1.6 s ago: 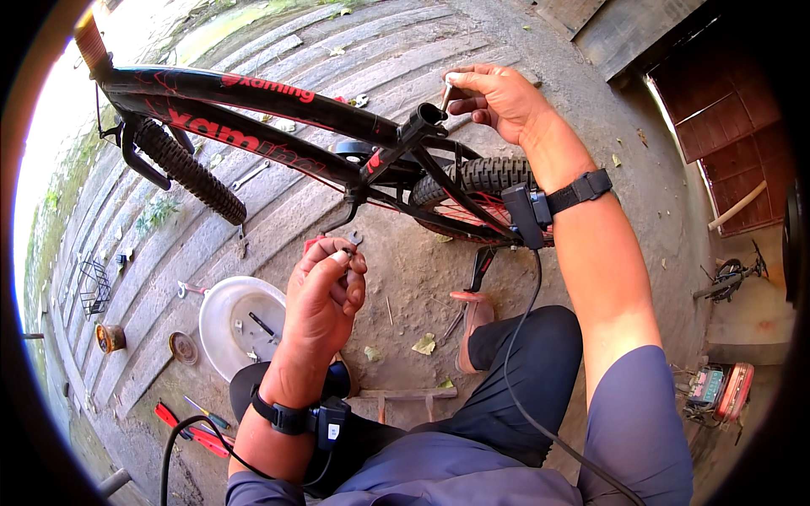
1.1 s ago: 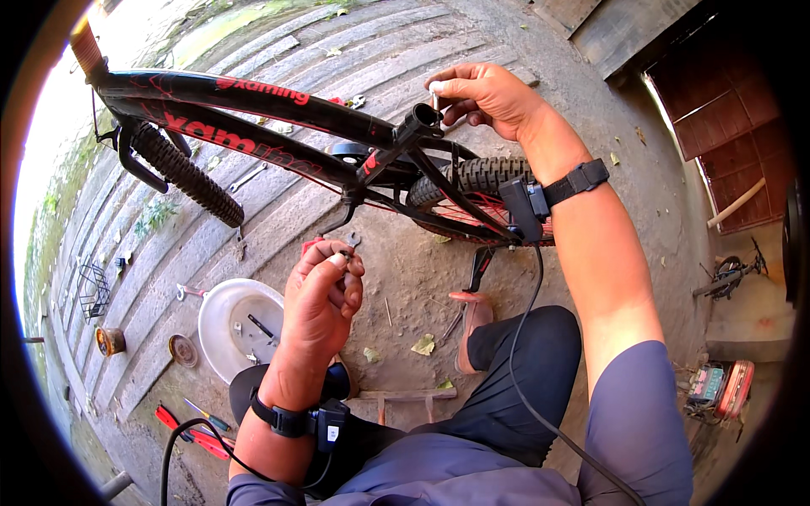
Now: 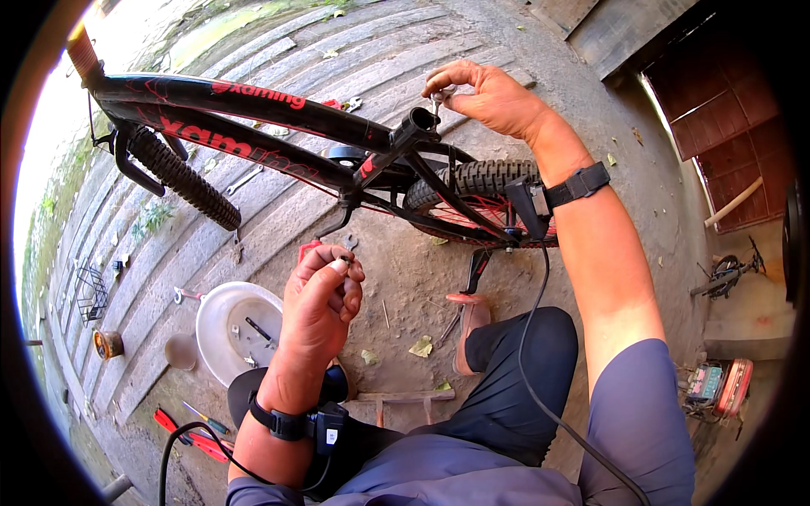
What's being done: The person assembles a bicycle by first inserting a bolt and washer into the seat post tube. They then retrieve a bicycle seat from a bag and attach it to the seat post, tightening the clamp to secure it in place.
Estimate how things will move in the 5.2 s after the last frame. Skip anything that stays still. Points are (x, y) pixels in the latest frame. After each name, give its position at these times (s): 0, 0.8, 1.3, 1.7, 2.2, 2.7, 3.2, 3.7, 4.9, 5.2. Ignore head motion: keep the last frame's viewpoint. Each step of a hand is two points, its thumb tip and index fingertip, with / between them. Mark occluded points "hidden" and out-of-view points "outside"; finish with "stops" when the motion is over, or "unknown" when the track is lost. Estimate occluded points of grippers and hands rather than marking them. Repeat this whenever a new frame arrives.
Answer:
silver quick-release bolt with lever: (437, 104) (433, 111) (432, 128) stops
small dark metal washer: (348, 263) (350, 260) (351, 258) (369, 247) (404, 209) (416, 211) (425, 215) (423, 220) (416, 221) (416, 221)
right hand: (444, 103)/(426, 95) (440, 107)/(418, 99) (444, 112)/(417, 106) (446, 116)/(417, 98) (455, 129)/(434, 98) (464, 185)/(449, 162) (441, 227)/(428, 204) (436, 235)/(427, 208) (434, 232)/(430, 218) (435, 233)/(433, 221)

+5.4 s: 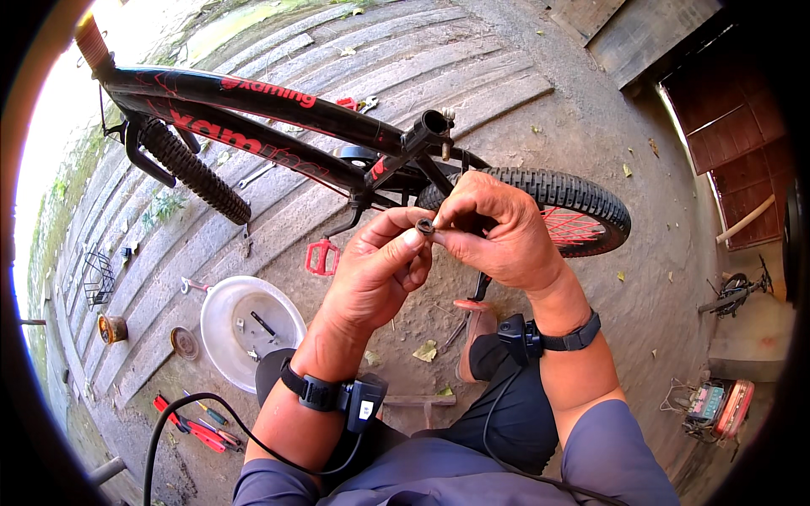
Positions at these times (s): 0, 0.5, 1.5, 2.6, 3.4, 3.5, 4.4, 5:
silver quick-release bolt with lever: (447, 133) (447, 133) (445, 130) (445, 119) (477, 104) (471, 124) (414, 231) (386, 252)
small dark metal washer: (425, 226) (426, 227) (411, 222) (400, 225) (388, 220) (386, 220) (385, 244) (397, 246)
left hand: (412, 233)/(424, 216) (415, 238)/(421, 215) (401, 230)/(409, 212) (389, 236)/(398, 211) (379, 229)/(387, 206) (376, 229)/(384, 205) (382, 255)/(387, 231) (396, 259)/(390, 233)
right hand: (444, 237)/(445, 227) (441, 237)/(444, 224) (452, 134)/(436, 112) (447, 118)/(436, 98) (491, 104)/(494, 85) (485, 126)/(489, 101) (437, 232)/(449, 202) (415, 260)/(416, 231)

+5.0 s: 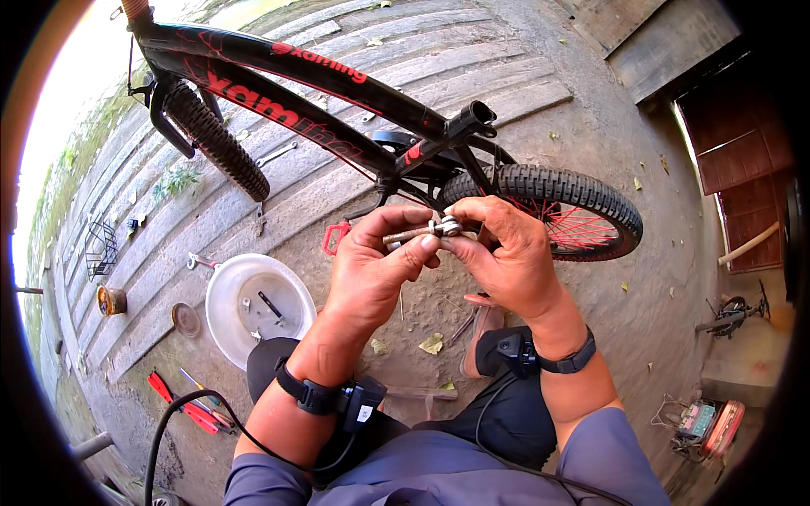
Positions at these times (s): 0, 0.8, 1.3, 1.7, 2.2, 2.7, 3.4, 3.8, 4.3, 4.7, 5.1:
silver quick-release bolt with lever: (428, 230) (425, 236) (425, 237) (427, 239) (430, 236) (430, 235) (440, 225) (488, 185) (525, 107) (500, 106) (494, 107)
small dark metal washer: (434, 228) (433, 234) (433, 235) (434, 236) (434, 232) (434, 232) (454, 215) (500, 182) (537, 107) (508, 101) (500, 102)
small silver nut: hidden hidden hidden hidden hidden hidden hidden (402, 225) (414, 210) stops
left hand: (433, 240)/(426, 215) (433, 248)/(431, 220) (430, 248)/(430, 223) (432, 251)/(431, 224) (434, 246)/(430, 224) (436, 243)/(429, 222) (407, 220)/(421, 207) (411, 232)/(418, 207) (418, 214)/(423, 194) stops
right hand: (450, 243)/(456, 214) (457, 246)/(452, 218) (459, 247)/(451, 218) (459, 247)/(450, 221) (461, 241)/(449, 215) (458, 241)/(444, 213) (464, 233)/(462, 198) (503, 196)/(503, 169) (535, 120)/(541, 99) (512, 112)/(510, 90) (503, 114)/(498, 92)

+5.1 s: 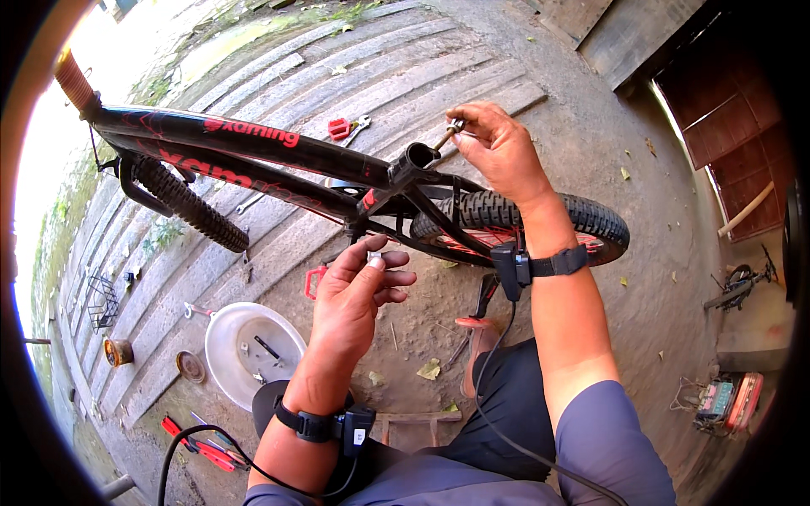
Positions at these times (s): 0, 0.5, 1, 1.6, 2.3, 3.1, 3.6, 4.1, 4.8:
silver quick-release bolt with lever: (448, 134) (439, 137) (440, 135) (480, 113) (480, 114) (441, 136) (427, 144) (430, 155) (434, 130)
small silver nut: (375, 257) (371, 258) (371, 258) (375, 260) (382, 260) hidden hidden (378, 260) (403, 227)
right hand: (458, 140)/(451, 117) (447, 140)/(438, 117) (448, 139)/(440, 119) (487, 121)/(478, 105) (491, 124)/(483, 110) (457, 135)/(446, 125) (437, 139)/(422, 131) (442, 145)/(421, 128) (439, 129)/(454, 95)

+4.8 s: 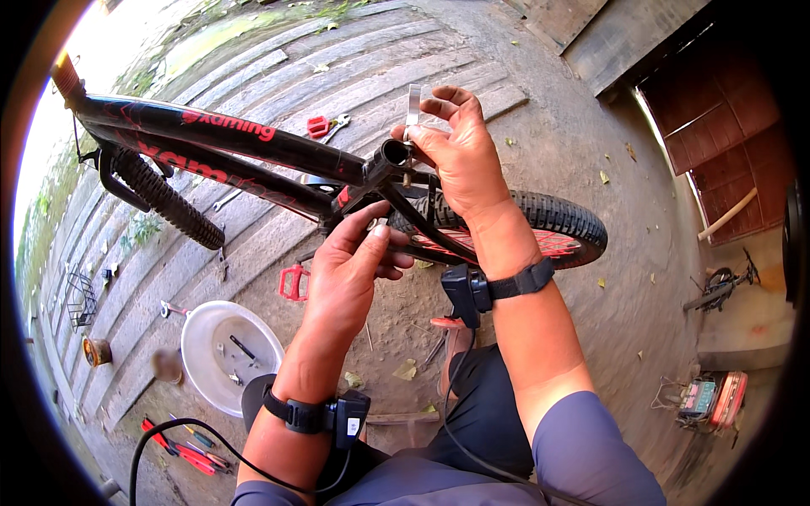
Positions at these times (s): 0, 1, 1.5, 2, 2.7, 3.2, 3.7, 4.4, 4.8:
silver quick-release bolt with lever: (413, 126) (404, 130) (404, 130) (403, 129) (396, 127) stops
small silver nut: (378, 224) (406, 198) (406, 190) stops
left hand: (382, 227)/(386, 205) (409, 199)/(404, 191) (393, 184)/(411, 189) (391, 186)/(422, 196) (394, 183)/(422, 203) (397, 183)/(408, 200) (385, 181)/(406, 197) (356, 186)/(394, 197) (381, 184)/(409, 203)
right hand: (418, 126)/(434, 92) (409, 127)/(401, 117) (410, 131)/(398, 124) (405, 132)/(397, 124) stops

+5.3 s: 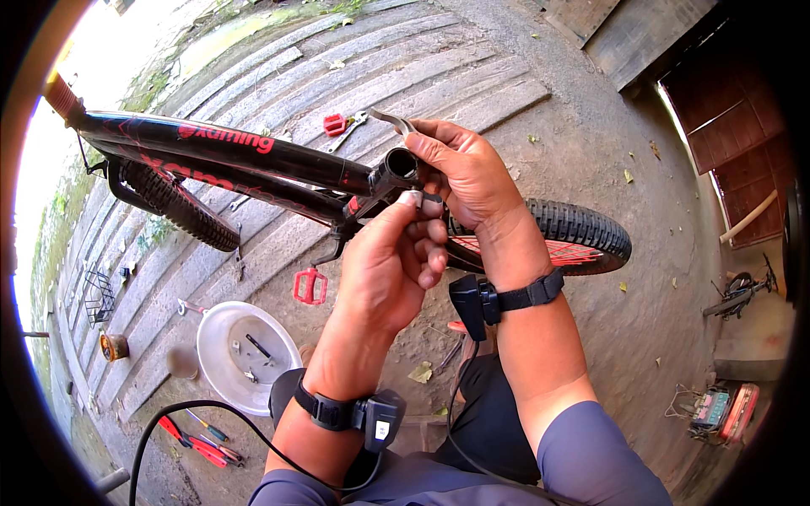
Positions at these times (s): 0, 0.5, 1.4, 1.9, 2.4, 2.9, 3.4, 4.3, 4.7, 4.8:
left hand: (403, 191)/(431, 211) (406, 193)/(428, 209) (409, 194)/(422, 207) (402, 191)/(424, 206) (403, 190)/(433, 206) (414, 190)/(423, 207) (414, 192)/(419, 209) (419, 191)/(425, 209) stops
right hand: (412, 139)/(404, 130) (411, 141)/(403, 133) (411, 135)/(402, 131) (409, 134)/(400, 130) (411, 138)/(401, 131) (409, 134)/(400, 128) (410, 138)/(399, 132) (422, 128)/(407, 142) (421, 119)/(408, 136) (422, 119)/(408, 136)

